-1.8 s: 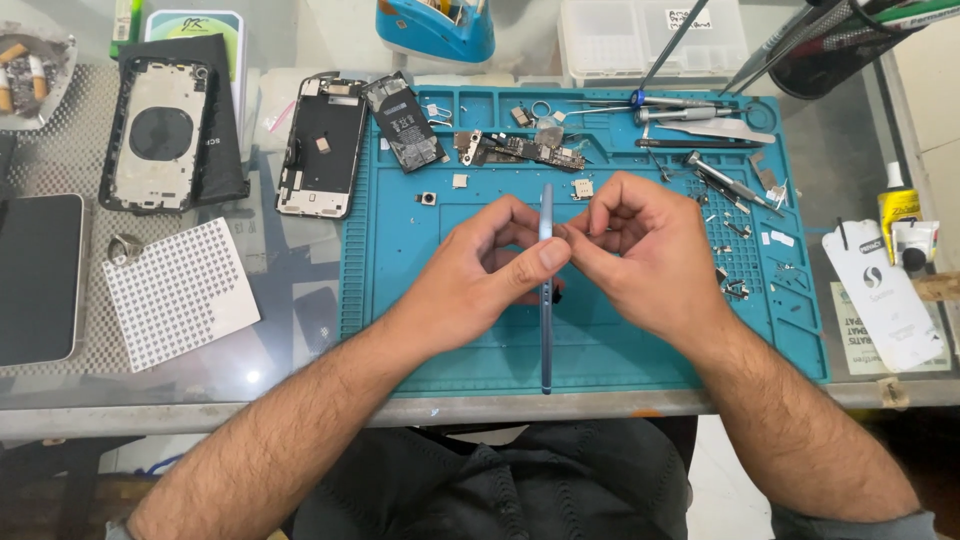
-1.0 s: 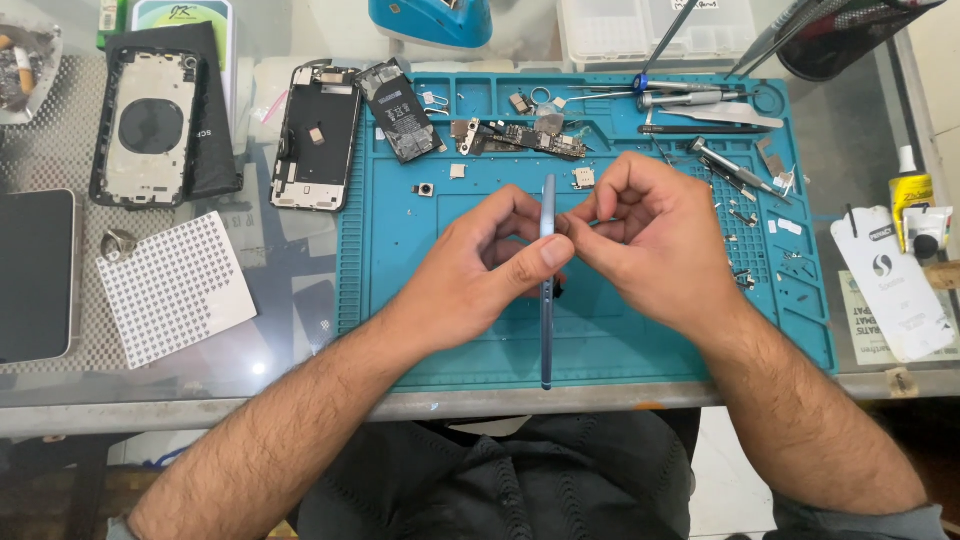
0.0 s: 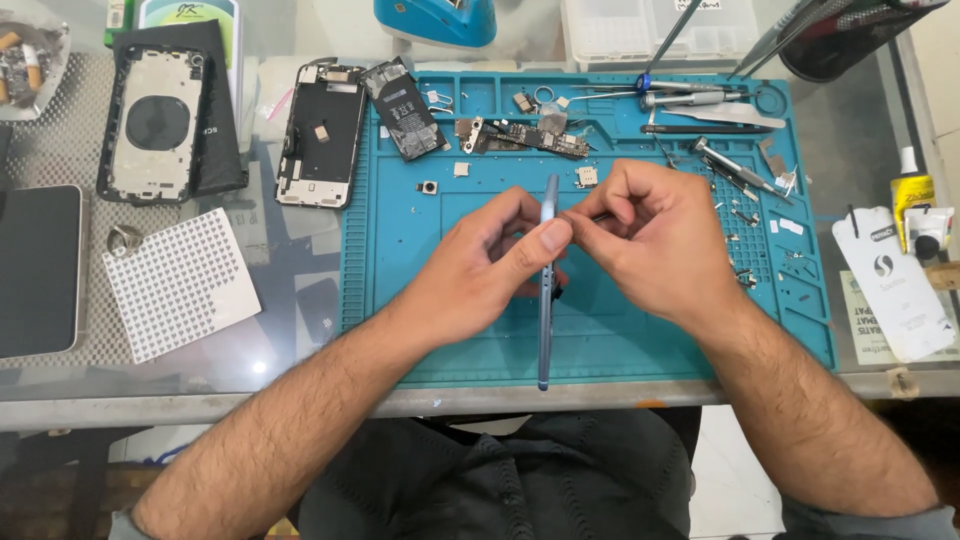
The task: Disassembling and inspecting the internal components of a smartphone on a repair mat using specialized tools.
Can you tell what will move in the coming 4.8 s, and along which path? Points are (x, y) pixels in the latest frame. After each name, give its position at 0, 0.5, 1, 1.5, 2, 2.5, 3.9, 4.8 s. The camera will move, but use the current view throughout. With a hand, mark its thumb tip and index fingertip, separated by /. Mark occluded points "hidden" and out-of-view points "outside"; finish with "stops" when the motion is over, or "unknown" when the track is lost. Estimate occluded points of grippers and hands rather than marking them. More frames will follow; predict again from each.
light blue phone housing: (546, 285) (543, 281) (540, 274) (540, 275) (544, 280) (543, 281) (545, 278) (531, 266)
left hand: (561, 229)/(550, 247) (550, 216)/(547, 240) (559, 202)/(554, 234) (562, 206)/(556, 235) (567, 215)/(560, 233) (565, 225)/(556, 232) (563, 219)/(550, 235) (532, 178)/(538, 232)
right hand: (563, 218)/(633, 230) (561, 217)/(573, 215) (577, 217)/(568, 197) (578, 209)/(571, 201) (578, 206)/(599, 189) (572, 215)/(614, 206) (557, 215)/(615, 221) (558, 224)/(540, 206)

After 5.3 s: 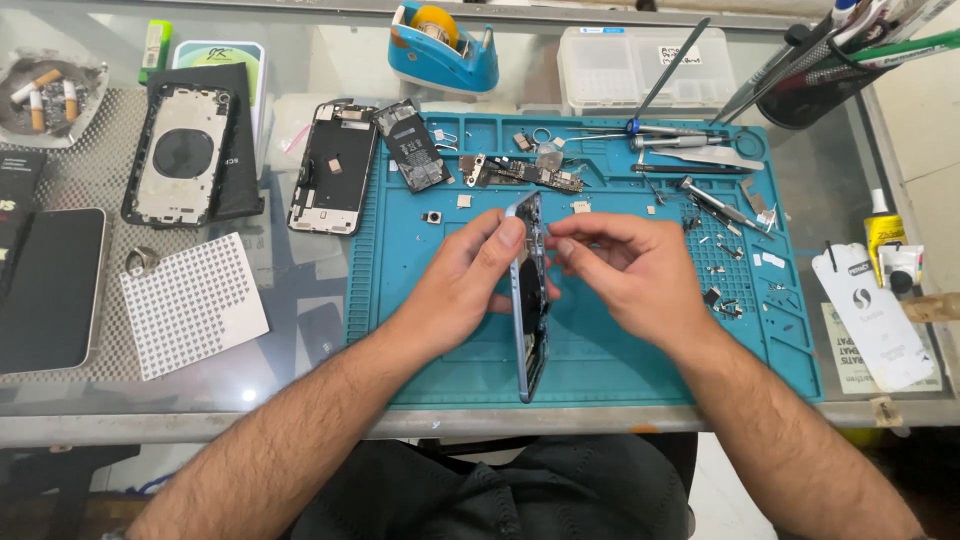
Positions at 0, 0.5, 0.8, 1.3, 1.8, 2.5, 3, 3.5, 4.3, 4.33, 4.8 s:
light blue phone housing: (530, 297) (534, 311) (536, 311) (536, 310) (533, 307) (498, 285) stops
black tweezers: (690, 170) (690, 170) (690, 170) (690, 170) (690, 170) (690, 170) (690, 170) (701, 172) (769, 228) (761, 233) (724, 242)
left hand: (537, 214)/(539, 269) (559, 255)/(549, 271) (557, 264)/(547, 272) (555, 259)/(547, 270) (551, 240)/(546, 269) (493, 193)/(538, 254) (504, 197)/(539, 258) (503, 191)/(540, 261) (511, 194)/(534, 273) stops
right hand: (563, 248)/(552, 231) (557, 256)/(555, 241) (553, 261)/(555, 242) (544, 263)/(550, 246) (545, 262)/(550, 246) (698, 179)/(700, 165) (740, 178)/(734, 170) (728, 177)/(711, 163) (697, 245)/(699, 226) (693, 248)/(694, 229) (669, 252)/(671, 243)

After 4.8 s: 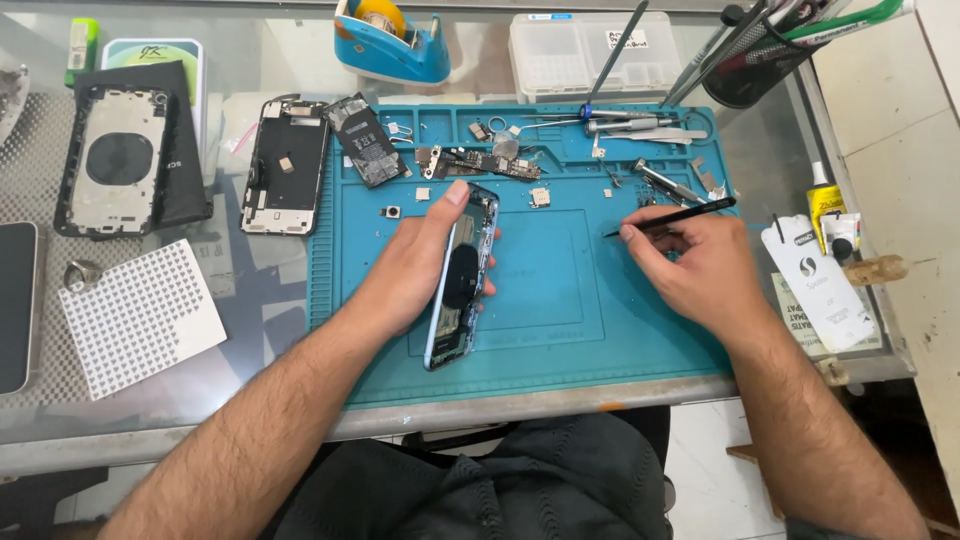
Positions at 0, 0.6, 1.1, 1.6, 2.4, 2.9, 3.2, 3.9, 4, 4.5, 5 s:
black tweezers: (672, 218) (666, 219) (653, 221) (656, 227) (565, 251) (558, 248) (560, 249) (559, 250) (561, 250) (547, 241) (526, 238)
left hand: (465, 181)/(500, 266) (479, 182)/(495, 261) (481, 188)/(492, 256) (483, 189)/(498, 257) (487, 197)/(495, 275) (485, 196)/(495, 270) (485, 198)/(496, 273) (484, 197)/(495, 273) (484, 198)/(493, 273) (470, 188)/(490, 259) (479, 202)/(494, 194)
right hand: (627, 232)/(629, 224) (631, 230)/(629, 223) (622, 231)/(621, 225) (619, 235)/(617, 228) (526, 258)/(527, 243) (524, 256)/(523, 243) (528, 256)/(526, 243) (525, 255)/(524, 243) (526, 255)/(525, 242) (671, 322)/(581, 210) (545, 251)/(521, 239)

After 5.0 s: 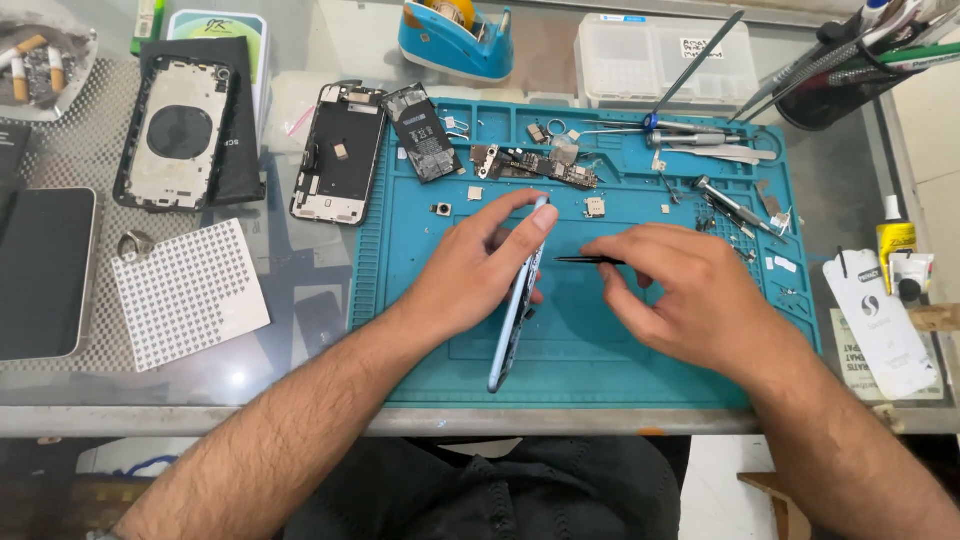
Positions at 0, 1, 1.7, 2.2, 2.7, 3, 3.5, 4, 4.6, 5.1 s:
black tweezers: (612, 261) (559, 262) (553, 269) (556, 270) (555, 270) (563, 270) (572, 272) (564, 274) (553, 276) (550, 275)
left hand: (549, 213)/(556, 202) (545, 201)/(551, 214) (552, 207)/(549, 223) stops
right hand: (606, 268)/(582, 253) (578, 274)/(562, 259) (574, 282)/(558, 266) (572, 283)/(554, 267) (577, 281)/(557, 267) (581, 282)/(565, 267) (583, 285)/(563, 271) (582, 286)/(557, 277) (564, 285)/(545, 273) (565, 285)/(546, 272)

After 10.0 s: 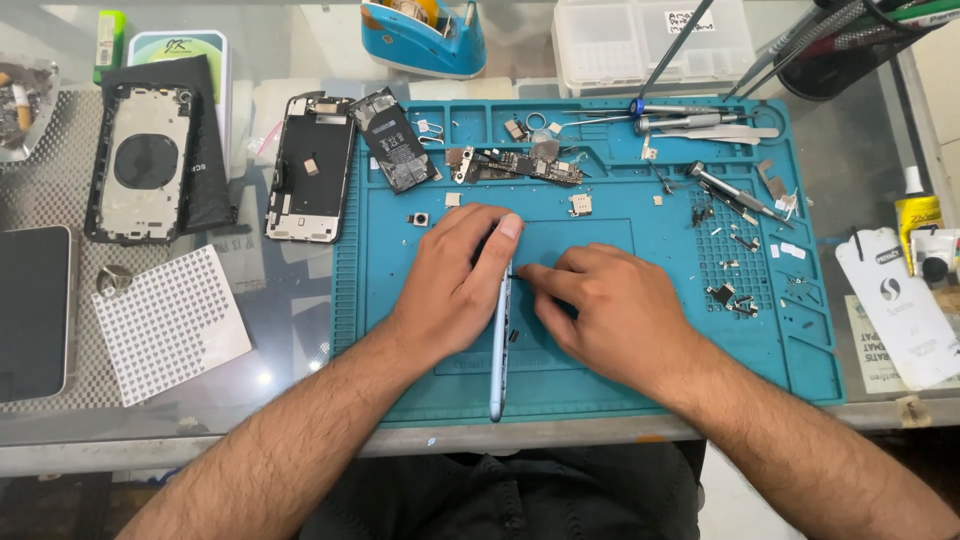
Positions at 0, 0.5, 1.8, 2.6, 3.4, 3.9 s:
black tweezers: (523, 276) (533, 268) (526, 279) (528, 278) (532, 271) (566, 229)
right hand: (541, 289)/(527, 275) (551, 280)/(532, 262) (544, 288)/(527, 273) (544, 287)/(525, 274) (549, 277)/(528, 265) (572, 238)/(560, 223)

